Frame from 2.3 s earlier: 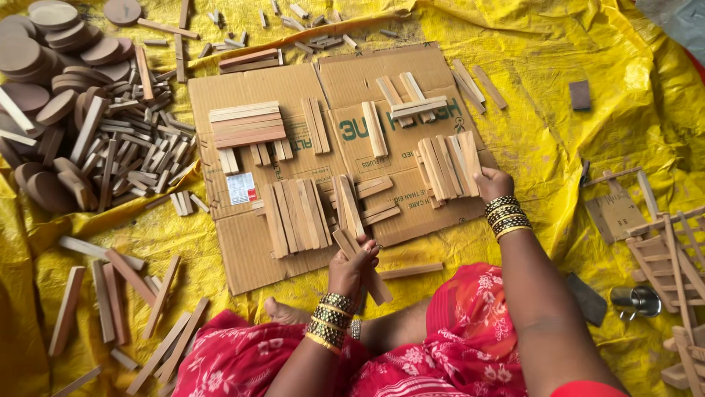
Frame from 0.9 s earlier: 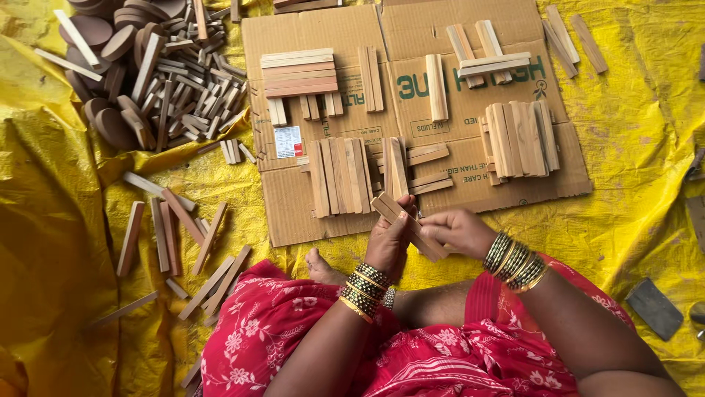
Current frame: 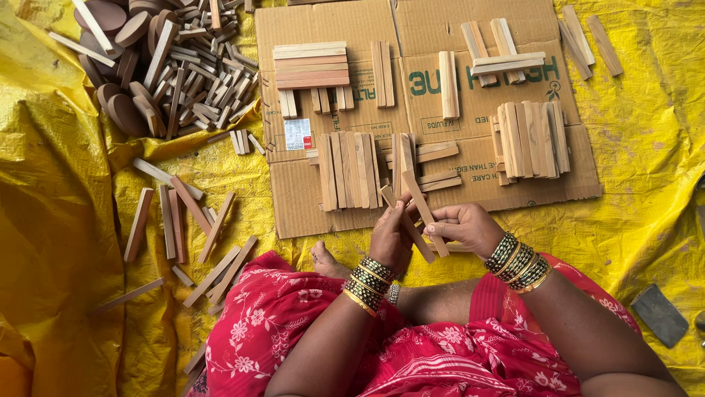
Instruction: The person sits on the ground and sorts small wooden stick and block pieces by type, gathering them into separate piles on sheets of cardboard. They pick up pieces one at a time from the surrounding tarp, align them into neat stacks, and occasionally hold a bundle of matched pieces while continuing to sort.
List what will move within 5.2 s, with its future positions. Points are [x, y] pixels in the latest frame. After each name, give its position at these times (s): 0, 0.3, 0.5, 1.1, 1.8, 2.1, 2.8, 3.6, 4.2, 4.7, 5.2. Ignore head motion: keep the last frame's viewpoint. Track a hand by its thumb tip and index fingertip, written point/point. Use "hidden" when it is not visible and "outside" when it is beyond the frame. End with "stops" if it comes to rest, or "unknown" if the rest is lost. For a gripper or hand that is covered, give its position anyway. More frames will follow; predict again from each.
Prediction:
pair of wooden sticks: [416, 219] [415, 222] [420, 217] [431, 206] [427, 214] [417, 212] [568, 138] [559, 143] [556, 140] hidden hidden
left hand: [399, 202]/[414, 190] [402, 216]/[413, 188] [410, 214]/[419, 194] [414, 205]/[419, 194] [421, 212]/[423, 208] [419, 217]/[419, 214] [398, 213]/[402, 207] [394, 218]/[399, 213] [390, 216]/[396, 212] [371, 204]/[369, 195] [386, 197]/[386, 189]
right hand: [432, 229]/[424, 222] [430, 235]/[422, 226] [435, 229]/[426, 222] [454, 211]/[443, 203] [440, 222]/[436, 207] [425, 242]/[431, 210] [554, 146]/[576, 135] [551, 144]/[560, 132] [563, 135]/[566, 124] [446, 164]/[450, 151] [401, 177]/[437, 148]

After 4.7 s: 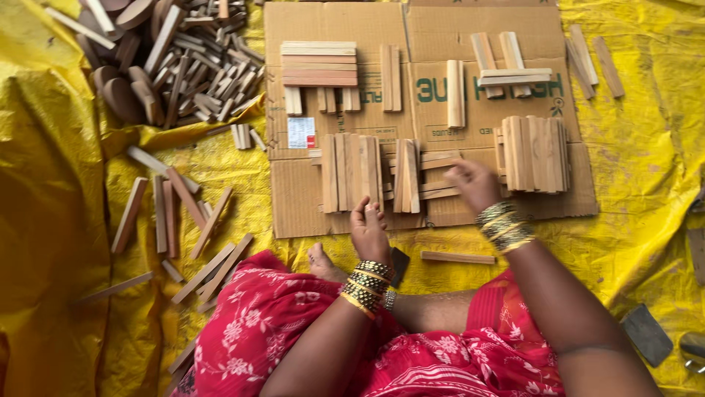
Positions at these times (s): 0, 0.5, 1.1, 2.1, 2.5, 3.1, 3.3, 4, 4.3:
bundle of wooden sticks: [407, 175] [407, 175] [403, 169] [423, 226] [420, 226] [418, 228] [418, 228] [420, 226] [423, 226]
left hand: [370, 207]/[368, 198] [386, 201]/[385, 193] [390, 197]/[392, 190] [417, 220]/[420, 217] [416, 223]/[417, 214] [420, 224]/[420, 218] [420, 224]/[419, 217] [415, 226]/[415, 224] [411, 226]/[413, 230]
right hand: [446, 172]/[451, 160] [402, 182]/[438, 156] [399, 175]/[418, 165] [428, 237]/[428, 216] [433, 233]/[429, 219] [435, 230]/[429, 217] [435, 230]/[432, 214] [418, 237]/[422, 229] [417, 234]/[423, 226]

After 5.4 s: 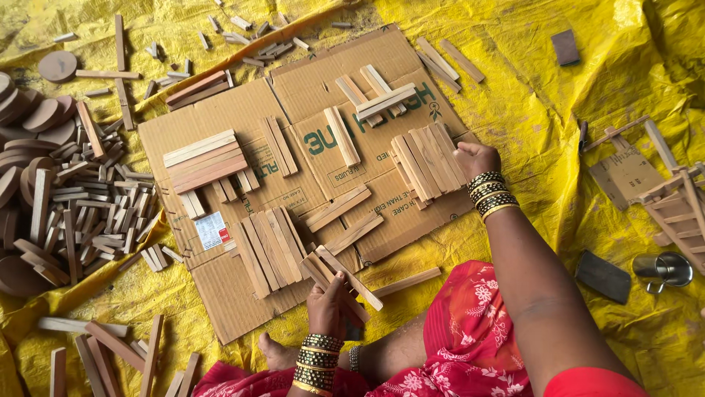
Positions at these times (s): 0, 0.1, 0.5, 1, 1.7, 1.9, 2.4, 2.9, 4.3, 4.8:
bundle of wooden sticks: [339, 283] [340, 285] [344, 283] [336, 287] [335, 291] [335, 292] [345, 282] [351, 275] [330, 278] [458, 152]
left hand: [338, 275]/[340, 275] [338, 276]/[341, 275] [343, 276]/[342, 273] [341, 274]/[340, 265] [332, 278]/[337, 271] [333, 279]/[337, 272] [338, 274]/[344, 258] [346, 267]/[346, 250] [321, 271]/[330, 251] [319, 271]/[331, 254]
right hand: [449, 148]/[456, 138] [452, 147]/[456, 137] [416, 165]/[414, 166] [375, 234]/[370, 227] [457, 152]/[460, 147] [459, 155]/[458, 149] [390, 207]/[386, 211] [385, 230]/[377, 221] [357, 295]/[346, 285] [461, 158]/[455, 146]

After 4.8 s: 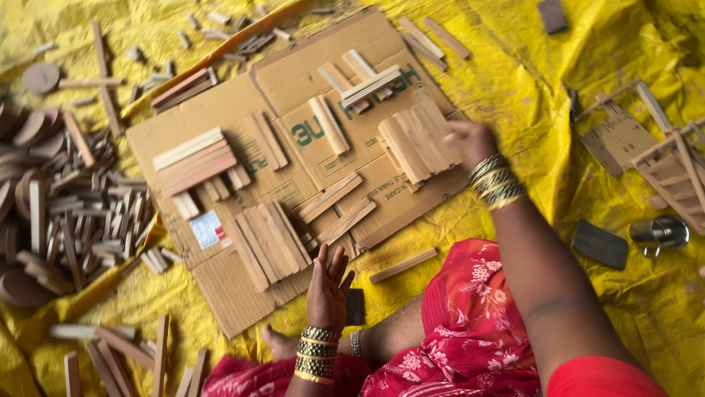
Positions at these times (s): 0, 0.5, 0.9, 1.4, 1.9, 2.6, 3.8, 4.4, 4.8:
light wooden stick pair: [347, 222] [347, 222] [347, 222] [347, 222] [343, 221] [471, 117] [462, 126] [453, 118] [459, 118]
left hand: [315, 262]/[326, 244] [305, 266]/[322, 252] [305, 265]/[322, 253] [296, 266]/[303, 257] [316, 254]/[324, 245] [310, 259]/[319, 249] stops
right hand: [448, 138]/[442, 127] [448, 141]/[445, 133] [446, 136]/[444, 129] [452, 115]/[450, 112] [367, 219]/[360, 201] [468, 137]/[476, 136] [466, 131]/[464, 121] [456, 130]/[464, 118] [458, 129]/[466, 116]

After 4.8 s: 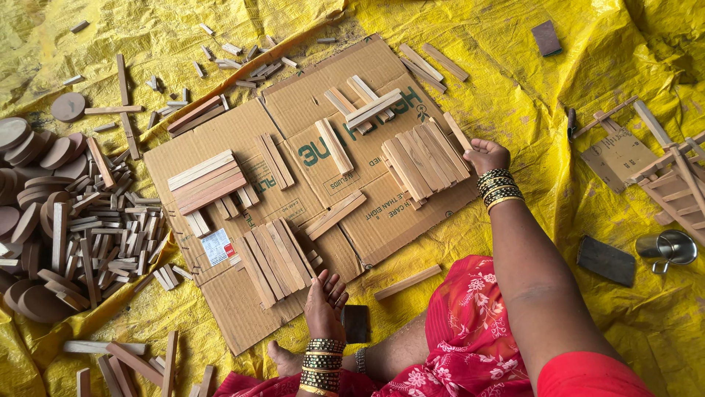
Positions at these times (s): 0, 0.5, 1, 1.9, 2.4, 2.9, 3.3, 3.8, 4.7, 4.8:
light wooden stick pair: [459, 136] [455, 138] [456, 146] [459, 150] [460, 151] [489, 144] [475, 145] [478, 145] [459, 144] [459, 144]
right hand: [460, 145]/[467, 133] [457, 150]/[464, 139] [456, 153]/[463, 140] [458, 160]/[466, 151] [462, 164]/[469, 150] [486, 151]/[493, 138] [455, 158]/[460, 156] [465, 151]/[465, 150] [471, 141]/[464, 137] [471, 143]/[464, 139]

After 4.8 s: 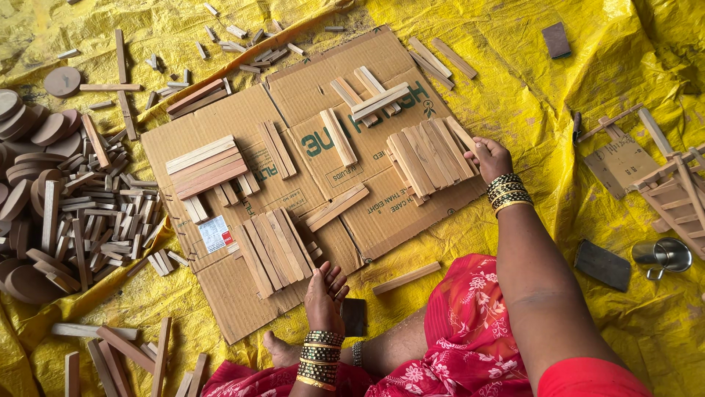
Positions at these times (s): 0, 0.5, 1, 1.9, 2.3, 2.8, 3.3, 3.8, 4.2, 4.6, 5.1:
tan wooden stick pair: [337, 206] [337, 206] [337, 206] [356, 212] [410, 169] [428, 131] [427, 129] [421, 129] stops
left hand: [315, 272]/[328, 264] [315, 271]/[329, 263] [319, 270]/[332, 263] [330, 259]/[342, 252] [335, 256]/[347, 249] [339, 257]/[352, 251] [340, 265]/[353, 258] [339, 262]/[350, 255] [324, 258]/[322, 249] [330, 248]/[325, 241] [327, 242]/[329, 235]
right hand: [474, 136]/[468, 132] [465, 146]/[467, 142] [475, 134]/[472, 130] [371, 219]/[371, 205] [392, 173]/[397, 159] [445, 139]/[441, 116] [449, 130]/[439, 110] [437, 130]/[425, 115] [337, 225]/[333, 210] [301, 221]/[314, 207] [298, 220]/[308, 217]

